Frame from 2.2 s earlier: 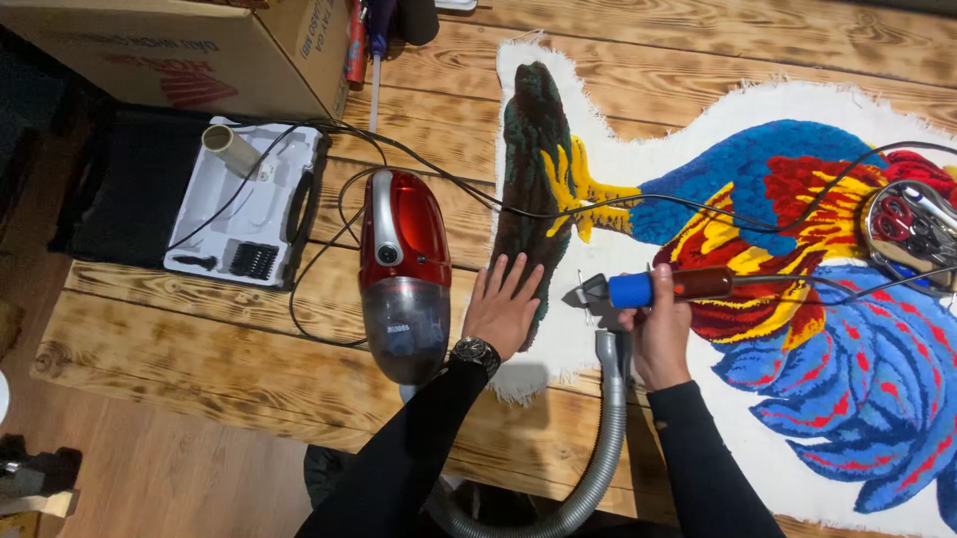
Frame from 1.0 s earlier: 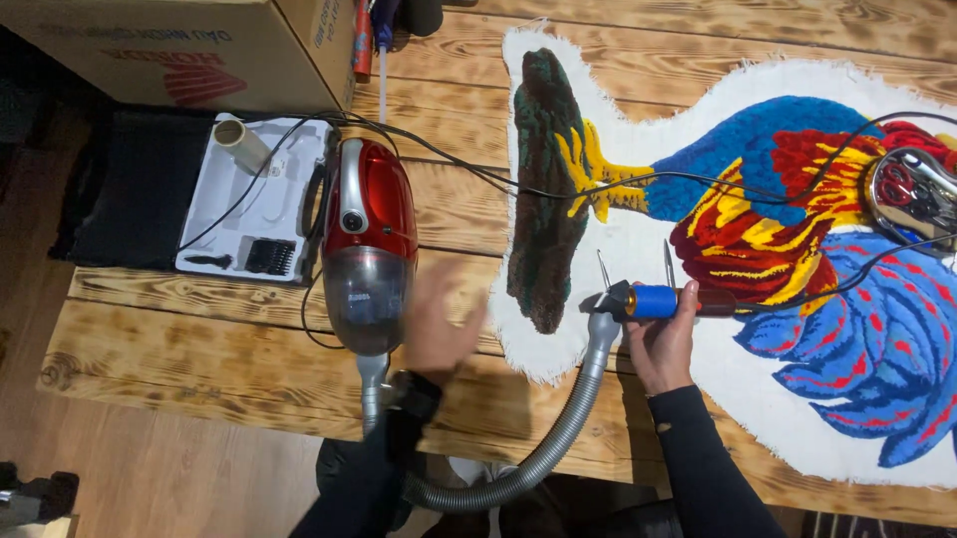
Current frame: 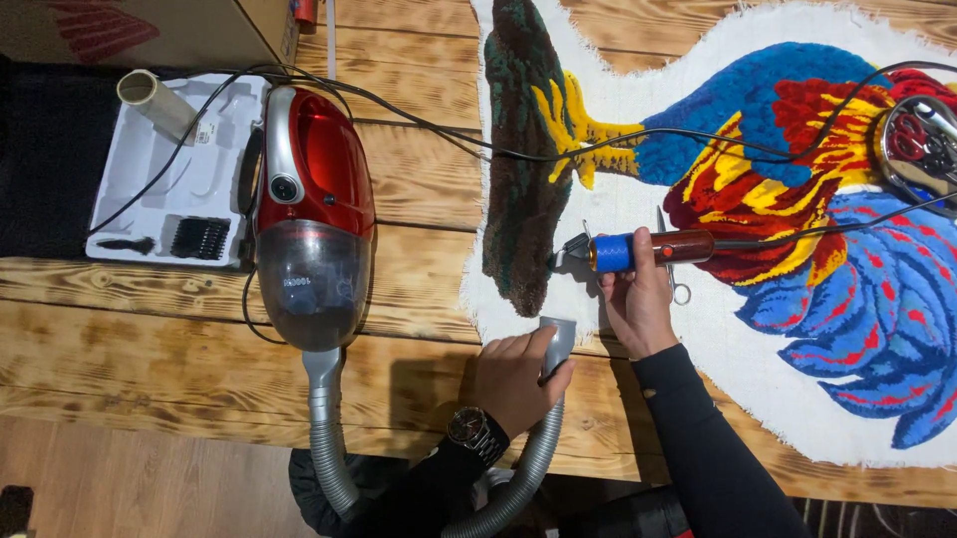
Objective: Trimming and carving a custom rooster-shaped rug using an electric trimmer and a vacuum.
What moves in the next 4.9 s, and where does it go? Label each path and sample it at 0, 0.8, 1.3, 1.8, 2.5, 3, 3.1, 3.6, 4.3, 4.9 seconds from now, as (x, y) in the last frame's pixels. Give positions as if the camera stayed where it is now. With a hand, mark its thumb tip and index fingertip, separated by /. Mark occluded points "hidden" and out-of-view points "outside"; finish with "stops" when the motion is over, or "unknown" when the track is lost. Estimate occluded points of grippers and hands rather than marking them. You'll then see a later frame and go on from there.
red and blue electric trimmer: (636, 251) (626, 253) (623, 260) (620, 261) (612, 258) (611, 253) (610, 253) (614, 251) (608, 257) (611, 250)
left hand: (569, 368)/(549, 328) (525, 278)/(539, 243) stops
right hand: (652, 234)/(616, 249) (644, 229)/(616, 248) (657, 238)/(612, 252) (608, 246)/(602, 254) (599, 250)/(597, 255) (597, 248)/(594, 255) (596, 249)/(594, 255) (602, 246)/(598, 251) (593, 253)/(590, 261) (599, 245)/(594, 252)

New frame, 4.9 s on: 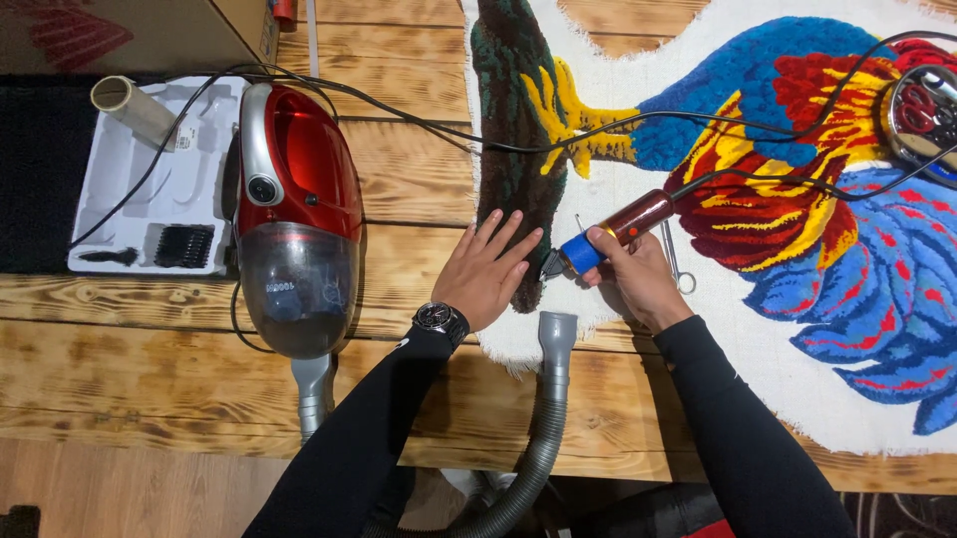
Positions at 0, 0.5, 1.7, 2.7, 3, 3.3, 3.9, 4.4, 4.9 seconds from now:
red and blue electric trimmer: (607, 236) (602, 241) (597, 239) (598, 248) (596, 257) (606, 259) (598, 277) (611, 284) (630, 281)
right hand: (594, 232)/(589, 239) (586, 239)/(585, 248) (584, 231)/(588, 236) (587, 242)/(588, 245) (585, 253)/(585, 255) (593, 250)/(590, 257) (587, 264)/(586, 272) (609, 267)/(602, 272) (648, 267)/(635, 279)

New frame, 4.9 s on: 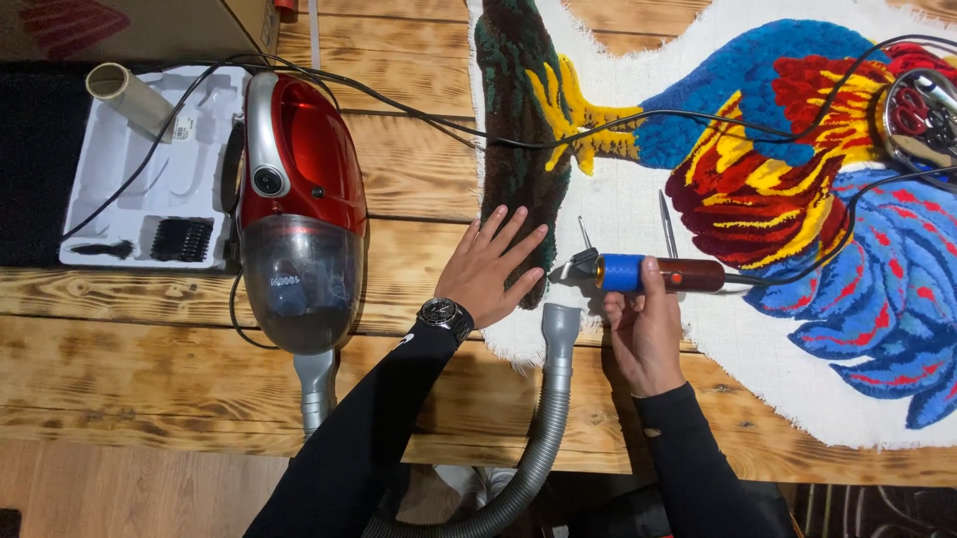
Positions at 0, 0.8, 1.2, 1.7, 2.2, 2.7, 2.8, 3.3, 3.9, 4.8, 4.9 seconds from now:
grey vacuum hose with nozzle: (559, 357) (559, 357) (559, 361) (598, 356) (591, 310) (616, 371) (616, 324) (602, 298) (616, 303) (600, 305) (596, 320)
red and blue electric trimmer: (640, 273) (670, 259) (680, 265) stops
left hand: (539, 273)/(543, 225) (537, 273)/(543, 227) (538, 275)/(546, 229) (537, 276)/(546, 230) (537, 272)/(547, 228) (538, 274)/(546, 229) (546, 287)/(547, 229) (551, 341)/(546, 226) stops
right hand: (651, 262)/(637, 274) (653, 244)/(668, 256) (552, 335)/(597, 320) (583, 359)/(581, 309) (576, 313)/(573, 285) (612, 389)/(584, 346) (609, 353)/(596, 314) (587, 304)/(580, 275) (602, 312)/(595, 281) (588, 316)/(590, 282) (579, 327)/(584, 291)

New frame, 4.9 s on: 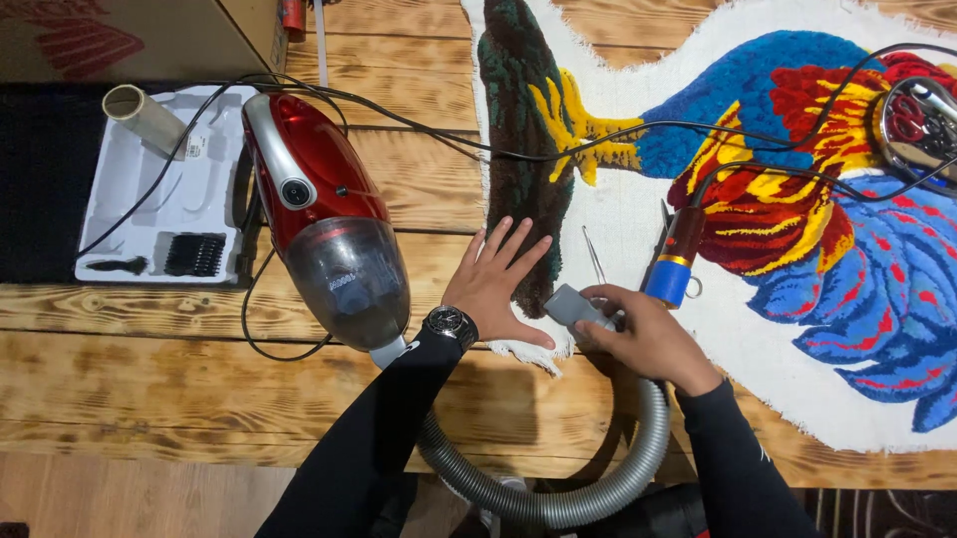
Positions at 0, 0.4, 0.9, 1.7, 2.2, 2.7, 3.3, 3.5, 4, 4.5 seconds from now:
grey vacuum hose with nozzle: (595, 324) (604, 368) (594, 357) (605, 362) (633, 344) (601, 360) (582, 370) stops
red and blue electric trimmer: (674, 267) (674, 267) (674, 267) (674, 267) (674, 267) (674, 267) (674, 267) (674, 267) (691, 250) (636, 232)
right hand: (579, 331)/(584, 297) (589, 379)/(603, 336) (579, 361)/(596, 333) (613, 385)/(618, 338) (647, 375)/(650, 329) (602, 386)/(610, 345) (569, 393)/(587, 356) (634, 327)/(653, 315) (674, 259)/(675, 250) (662, 205)/(625, 233)

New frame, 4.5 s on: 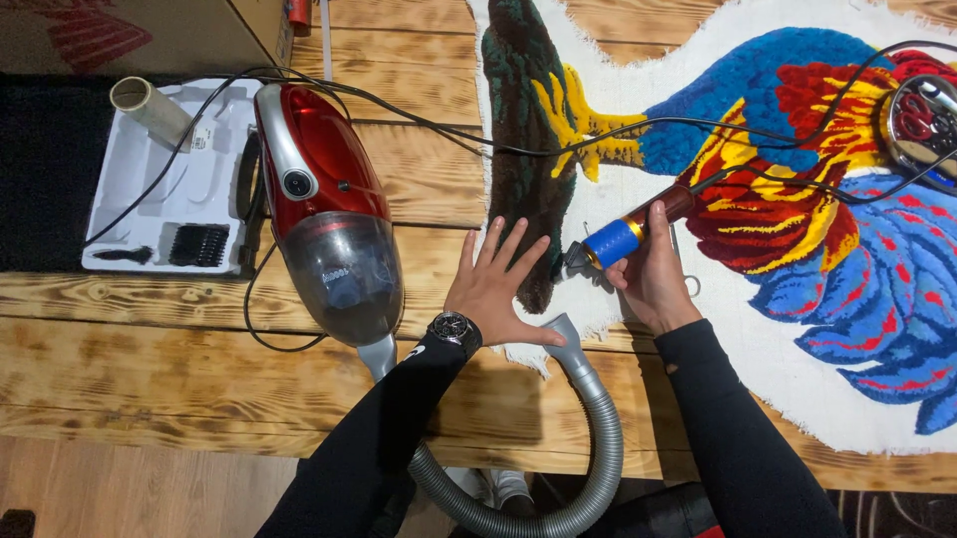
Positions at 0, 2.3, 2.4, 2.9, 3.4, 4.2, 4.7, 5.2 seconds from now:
red and blue electric trimmer: (630, 233) (618, 237) (620, 235) (615, 230) (610, 230) (602, 235) (606, 234) (600, 243)
right hand: (659, 206)/(623, 234) (602, 231)/(598, 240) (604, 228)/(601, 238) (594, 223)/(599, 230) (585, 225)/(594, 232) (579, 227)/(589, 237) (585, 223)/(593, 236) (578, 234)/(588, 244)

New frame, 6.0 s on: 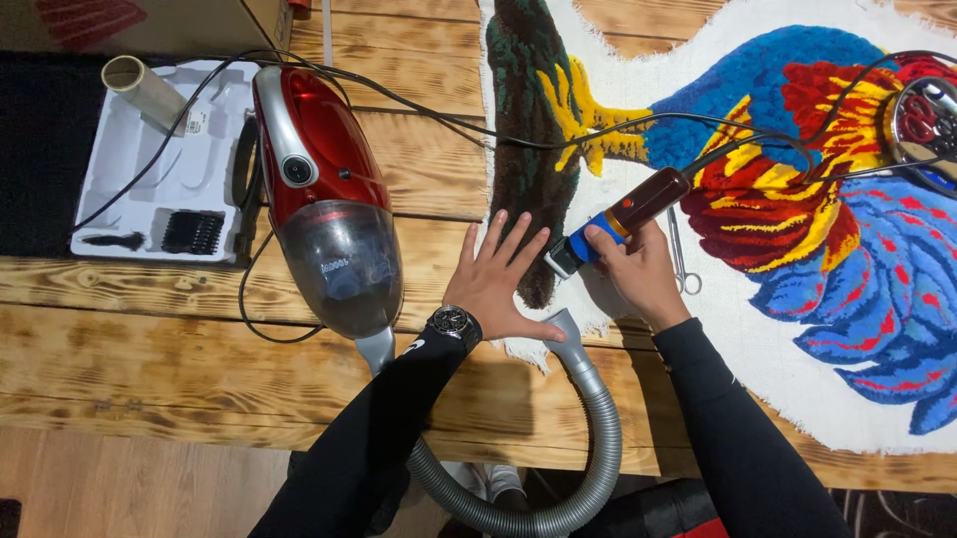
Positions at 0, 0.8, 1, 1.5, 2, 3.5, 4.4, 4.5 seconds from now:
red and blue electric trimmer: (616, 224) (619, 229) (617, 229) (618, 224) (620, 220) (599, 232) (597, 240) (605, 230)
right hand: (592, 231)/(603, 223) (594, 238)/(604, 227) (593, 239)/(601, 228) (594, 234)/(601, 223) (595, 231)/(603, 221) (575, 247)/(585, 234) (569, 262)/(579, 240) (572, 252)/(586, 235)

